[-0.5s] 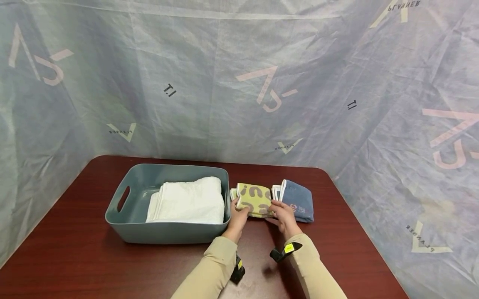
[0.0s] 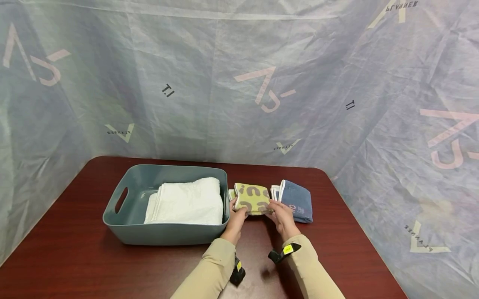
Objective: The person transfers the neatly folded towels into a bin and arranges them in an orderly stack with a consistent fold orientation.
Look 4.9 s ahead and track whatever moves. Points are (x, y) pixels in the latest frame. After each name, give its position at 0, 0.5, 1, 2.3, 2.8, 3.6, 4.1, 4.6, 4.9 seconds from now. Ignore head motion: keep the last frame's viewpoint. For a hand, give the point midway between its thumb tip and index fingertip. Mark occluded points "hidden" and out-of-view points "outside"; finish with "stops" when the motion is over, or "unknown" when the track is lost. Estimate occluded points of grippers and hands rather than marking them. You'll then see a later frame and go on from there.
yellow patterned towel: (251, 199) (253, 197) (256, 195) (262, 190) (264, 188) (265, 183) (266, 180) stops
left hand: (243, 203) (246, 201) (249, 199) (254, 194) (256, 191) (257, 186) (258, 183) stops
right hand: (269, 204) (271, 203) (275, 201) (282, 197) (284, 195) (287, 190) (288, 187) stops

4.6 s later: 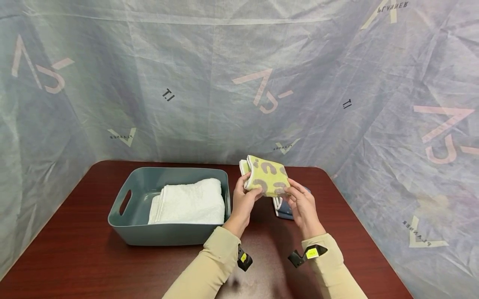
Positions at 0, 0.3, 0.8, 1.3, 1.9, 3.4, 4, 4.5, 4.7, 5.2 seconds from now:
yellow patterned towel: (266, 177) (266, 176) (264, 173) (262, 170) (258, 168) (246, 168) (241, 169) (238, 166) (237, 167) (232, 167)
left hand: (257, 180) (257, 180) (255, 176) (251, 173) (246, 171) (233, 172) (228, 174) (223, 171) (223, 172) (217, 173)
right hand: (288, 183) (288, 183) (286, 179) (284, 178) (281, 175) (269, 175) (263, 176) (259, 175) (258, 176) (253, 176)

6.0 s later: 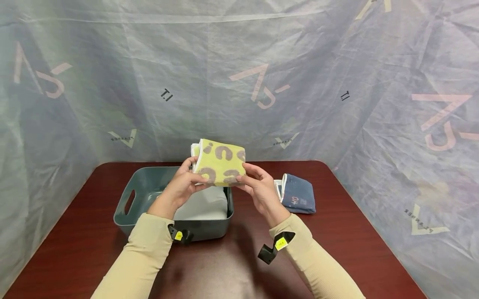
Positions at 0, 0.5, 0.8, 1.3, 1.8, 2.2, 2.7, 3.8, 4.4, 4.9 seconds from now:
yellow patterned towel: (220, 162) (210, 162) (205, 161) (198, 162) (194, 163) (191, 165) (190, 167) (190, 174) (190, 177) (189, 182)
left hand: (205, 169) (196, 169) (191, 168) (185, 170) (182, 171) (180, 173) (180, 175) (180, 181) (179, 184) (176, 187)
right hand: (241, 170) (232, 170) (227, 170) (222, 170) (218, 171) (217, 172) (216, 174) (215, 179) (213, 182) (214, 187)

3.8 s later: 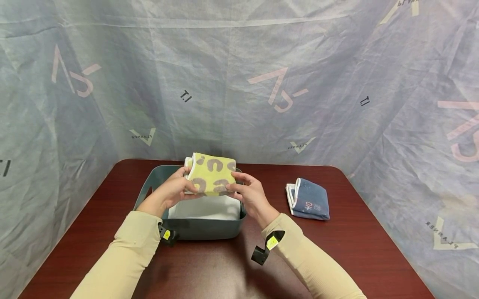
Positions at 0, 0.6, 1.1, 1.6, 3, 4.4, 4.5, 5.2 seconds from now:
yellow patterned towel: (211, 174) (210, 178) (209, 182) (204, 202) stops
left hand: (197, 180) (195, 183) (192, 186) (189, 177) (213, 175) (251, 173) (254, 173) (266, 174)
right hand: (230, 180) (229, 183) (229, 188) (231, 187) (247, 181) (271, 174) (273, 174) (283, 172)

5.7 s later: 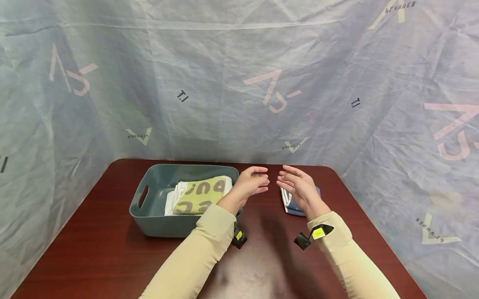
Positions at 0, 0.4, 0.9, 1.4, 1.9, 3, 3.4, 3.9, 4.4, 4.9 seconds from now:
left hand: (269, 175) (275, 177) (281, 179) (284, 180) (286, 181) (290, 187) (287, 189) (283, 191) stops
right hand: (284, 171) (291, 171) (297, 174) (301, 174) (306, 177) (315, 186) (315, 190) (319, 191) (323, 191) (329, 194)

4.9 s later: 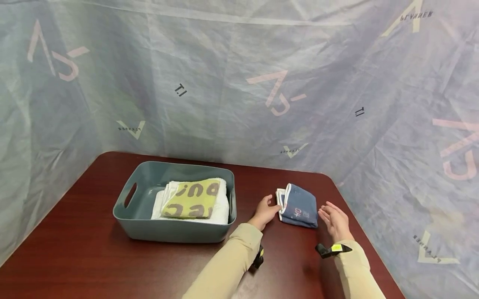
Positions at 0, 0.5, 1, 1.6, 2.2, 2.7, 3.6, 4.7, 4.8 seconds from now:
blue towel with white edging: (299, 206) (298, 205) (298, 205) (297, 210) (300, 210) (302, 206) (307, 199) (314, 193) (315, 193)
left hand: (278, 201) (281, 204) (284, 206) (285, 209) (287, 208) (288, 204) (291, 197) (296, 191) (296, 191)
right hand: (327, 205) (324, 208) (316, 209) (314, 213) (317, 215) (318, 211) (324, 204) (332, 197) (332, 197)

